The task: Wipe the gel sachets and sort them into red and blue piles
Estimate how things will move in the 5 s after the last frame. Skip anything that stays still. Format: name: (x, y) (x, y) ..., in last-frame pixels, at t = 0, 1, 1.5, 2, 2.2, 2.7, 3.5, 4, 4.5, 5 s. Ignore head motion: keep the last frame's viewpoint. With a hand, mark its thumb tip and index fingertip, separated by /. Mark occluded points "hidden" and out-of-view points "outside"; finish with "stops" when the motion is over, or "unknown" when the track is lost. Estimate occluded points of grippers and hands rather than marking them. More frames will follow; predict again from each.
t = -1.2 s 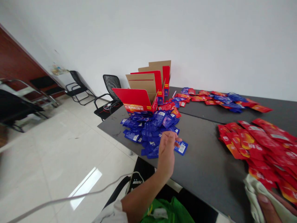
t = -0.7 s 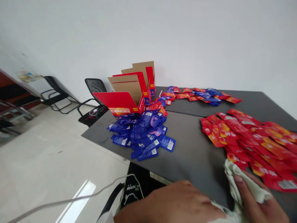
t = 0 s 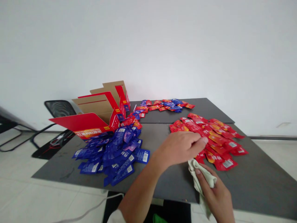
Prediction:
white wiping cloth: (200, 177) hidden hidden (199, 173) (202, 175) (204, 174) (200, 171) (165, 175) (167, 150) (164, 152)
red gel sachet: (163, 109) (163, 109) (166, 109) (167, 119) (175, 130) (169, 169) (169, 170) (166, 162) (167, 173) (167, 174)
left hand: (206, 140)/(196, 150) (168, 110)/(166, 107) (167, 112)/(165, 109) (169, 115)/(166, 115) (173, 125)/(173, 129) (163, 169)/(164, 162) (179, 208)/(180, 188) (167, 201)/(170, 193) stops

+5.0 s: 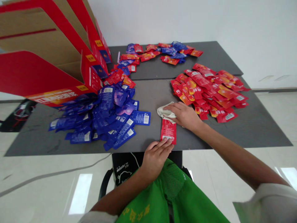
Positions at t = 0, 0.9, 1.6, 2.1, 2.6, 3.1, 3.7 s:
white wiping cloth: (167, 112) (174, 121) (195, 116) (203, 131) (204, 130) (196, 130) (186, 115)
red gel sachet: (168, 131) (168, 133) (171, 130) (170, 130) (181, 129) (177, 133) (177, 132)
left hand: (170, 151)/(174, 146) (171, 150)/(174, 146) (175, 130)/(172, 123) (175, 124)/(170, 116) (178, 138)/(183, 140) (177, 162)/(181, 156) (172, 157)/(176, 158)
right hand: (169, 115)/(164, 108) (177, 126)/(171, 115) (192, 116)/(195, 107) (202, 128)/(204, 121) (203, 128)/(205, 121) (194, 133)/(195, 123) (188, 119)/(186, 108)

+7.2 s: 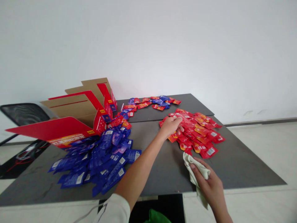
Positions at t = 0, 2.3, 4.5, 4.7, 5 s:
red gel sachet: (176, 120) (189, 111) stops
red gel sachet: (176, 102) (176, 102) (177, 99) (183, 100) (177, 150)
left hand: (181, 119)/(183, 126) (185, 108)/(182, 109) (176, 100)/(178, 98) (181, 103)/(186, 99) (171, 155)/(185, 146)

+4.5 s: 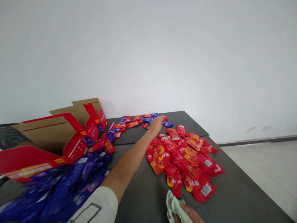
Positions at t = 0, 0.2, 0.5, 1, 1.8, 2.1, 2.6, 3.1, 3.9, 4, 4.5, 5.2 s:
white wiping cloth: hidden (181, 216) (183, 222) (182, 222) outside (139, 199) outside (139, 196) (134, 221) outside (149, 186) outside
red gel sachet: (165, 118) (167, 121) (153, 189) (143, 209) (145, 201) outside (145, 203) (142, 220) outside (146, 203) (140, 217) (147, 219)
left hand: (164, 119)/(167, 117) (164, 124)/(170, 120) (142, 202)/(162, 187) outside outside outside outside outside outside outside outside (153, 201)/(148, 182)

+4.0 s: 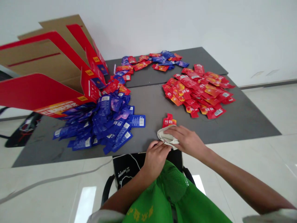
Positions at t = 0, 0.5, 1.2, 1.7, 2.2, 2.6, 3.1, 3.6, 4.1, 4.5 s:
white wiping cloth: (167, 136) (178, 110) (199, 131) (199, 131) (203, 129) (172, 133) (176, 128) (186, 115) (181, 120) (199, 134)
red gel sachet: (169, 123) (169, 129) (169, 131) (175, 120) (177, 129) (179, 123) (172, 135) (176, 129) (175, 130) (177, 128)
left hand: (170, 149)/(173, 147) (173, 145)/(174, 141) (175, 122)/(169, 112) (176, 126)/(178, 128) (175, 154)/(177, 145) (172, 151)/(176, 147) (172, 149)/(176, 147) (172, 149)/(176, 147) (172, 149)/(176, 148) (179, 143)/(174, 132)
right hand: (170, 138)/(166, 130) (177, 111)/(177, 103) (197, 127)/(199, 122) (197, 126)/(198, 122) (201, 125)/(202, 120) (175, 137)/(171, 128) (178, 130)/(176, 121) (183, 119)/(183, 111) (181, 121)/(181, 114) (197, 134)/(198, 125)

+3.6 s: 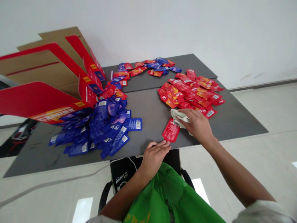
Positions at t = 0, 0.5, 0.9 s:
white wiping cloth: (180, 117) (176, 121) (192, 134)
left hand: (168, 151)/(172, 149) (168, 151)/(172, 149) (175, 145)/(169, 133)
right hand: (178, 121)/(177, 113) (176, 123)/(175, 116) (190, 135)/(191, 126)

